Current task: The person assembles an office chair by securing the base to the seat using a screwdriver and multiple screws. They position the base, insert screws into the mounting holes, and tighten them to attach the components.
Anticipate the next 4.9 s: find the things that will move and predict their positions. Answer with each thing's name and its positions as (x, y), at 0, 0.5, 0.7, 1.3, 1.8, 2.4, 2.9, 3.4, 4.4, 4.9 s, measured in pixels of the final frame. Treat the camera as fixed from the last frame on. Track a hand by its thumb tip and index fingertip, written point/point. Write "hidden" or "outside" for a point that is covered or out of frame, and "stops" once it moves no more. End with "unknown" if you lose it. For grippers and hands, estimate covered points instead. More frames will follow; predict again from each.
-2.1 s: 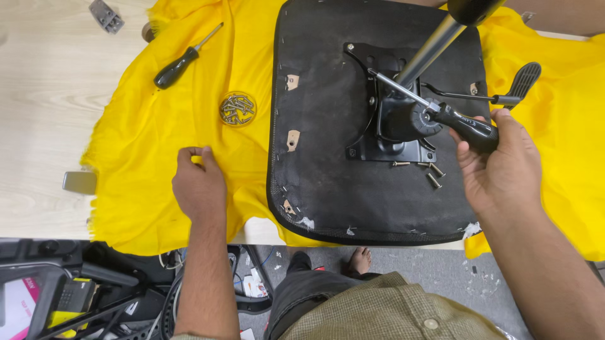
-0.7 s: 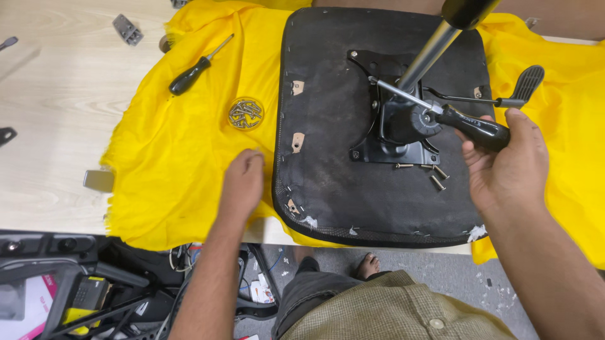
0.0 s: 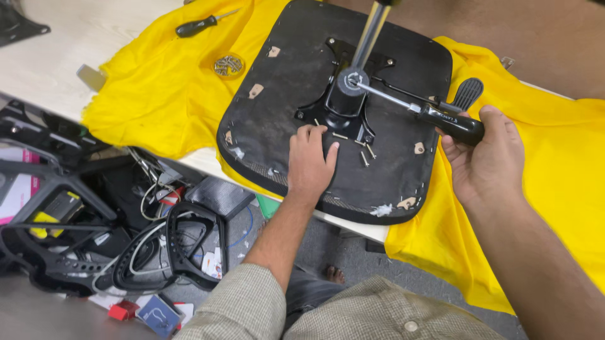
large black-handled screwdriver: (430, 114) (463, 129) (473, 140) (479, 137) (496, 130) (555, 48) (520, 27) (511, 32) (487, 36) (476, 41)
left hand: (337, 145)/(325, 125) (330, 148)/(313, 120) (340, 153)/(323, 122) (339, 152)/(335, 139) (350, 157)/(334, 133) (419, 160)/(402, 133) (458, 131)/(437, 87) (440, 121)/(426, 82) (437, 138)/(419, 106) (438, 132)/(421, 93)
right hand: (487, 108)/(481, 110) (524, 130)/(526, 118) (508, 140)/(525, 126) (495, 134)/(522, 123) (510, 128)/(536, 112) (558, 50)/(592, 28) (529, 25)/outside (521, 22)/outside (494, 19)/(502, 7) (476, 29)/(487, 4)

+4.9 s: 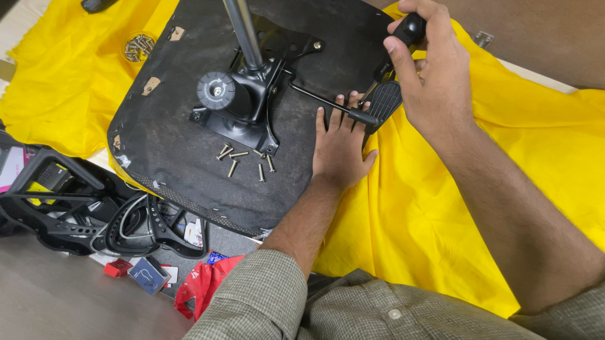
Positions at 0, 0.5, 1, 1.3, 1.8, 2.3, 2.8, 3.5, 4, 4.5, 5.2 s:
large black-handled screwdriver: (389, 62) (386, 59) (382, 56) (381, 70) (369, 89) (366, 91) (374, 80) (366, 92) (370, 93) (375, 85) (371, 84)
right hand: (393, 46)/(405, 14) (376, 27)/outside (383, 28)/outside outside/(413, 15) (349, 58)/(392, 37) (354, 59)/(367, 16) (357, 32)/(382, 13) (360, 53)/(351, 2) (356, 43)/(376, 9) (374, 31)/(374, 5) (363, 52)/(379, 32)

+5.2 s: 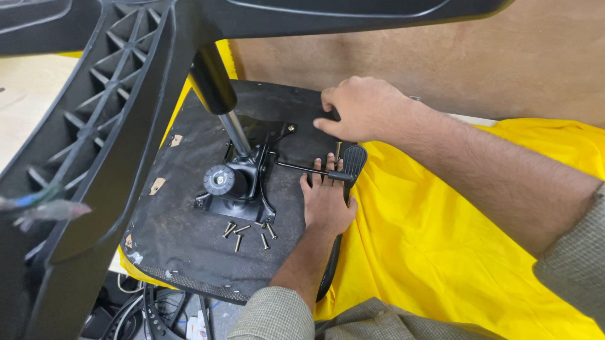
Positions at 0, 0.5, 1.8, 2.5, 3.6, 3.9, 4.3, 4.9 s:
right hand: (327, 124)/(336, 109) (325, 112)/(350, 112) (323, 109)/(333, 103) (337, 127)/(327, 109) (328, 118)/(318, 98) (319, 104)/(344, 95) (342, 128)/(326, 90) (322, 112)/(338, 106)

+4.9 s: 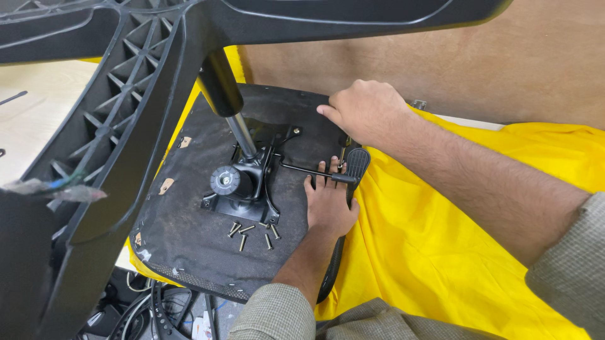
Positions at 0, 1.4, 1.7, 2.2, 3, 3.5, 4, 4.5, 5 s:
right hand: (325, 115)/(341, 110) (330, 115)/(348, 104) (348, 135)/(324, 111) (341, 126)/(318, 91) (327, 130)/(320, 100) (333, 124)/(319, 95) (325, 120)/(314, 81) (320, 114)/(332, 108) (324, 114)/(317, 94)

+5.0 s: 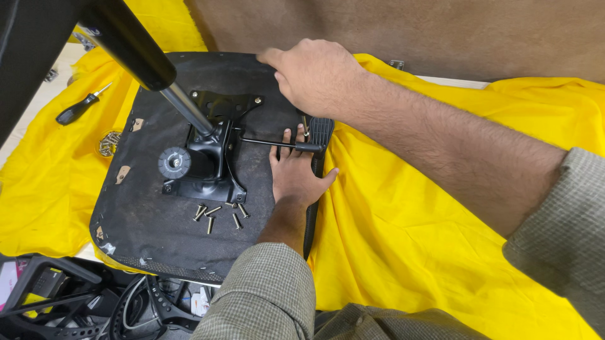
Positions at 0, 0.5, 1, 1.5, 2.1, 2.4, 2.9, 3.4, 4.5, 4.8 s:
right hand: (280, 82)/(272, 59) (276, 84)/(275, 61) (295, 93)/(273, 52) (293, 91)/(274, 68) (290, 101)/(273, 75) (297, 103)/(275, 86) (288, 93)/(279, 64) (277, 78)/(279, 63) (279, 90)/(281, 68) (288, 97)/(272, 59)

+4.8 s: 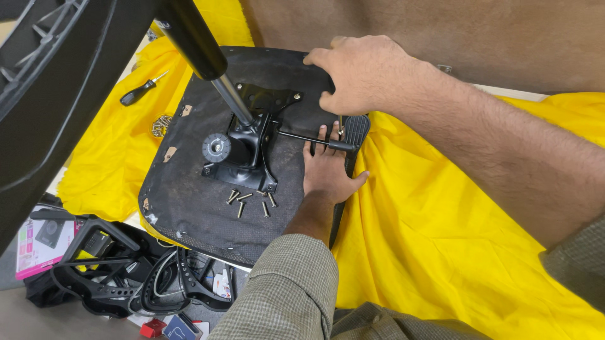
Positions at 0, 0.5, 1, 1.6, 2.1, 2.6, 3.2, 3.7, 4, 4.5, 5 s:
large black-handled screwdriver: (340, 119) (324, 89) (341, 121) (342, 113) (342, 110) (344, 110) (347, 111) (343, 116) (345, 109) (344, 112) (346, 118)
right hand: (328, 94)/(316, 56) (315, 94)/(324, 67) (339, 101)/(335, 84) (322, 80)/(330, 62) (327, 75)/(322, 61) (331, 68)/(325, 48) (324, 58)/(346, 56) (321, 83)/(318, 58) (334, 75)/(313, 35) (328, 77)/(309, 40) (322, 84)/(320, 54)

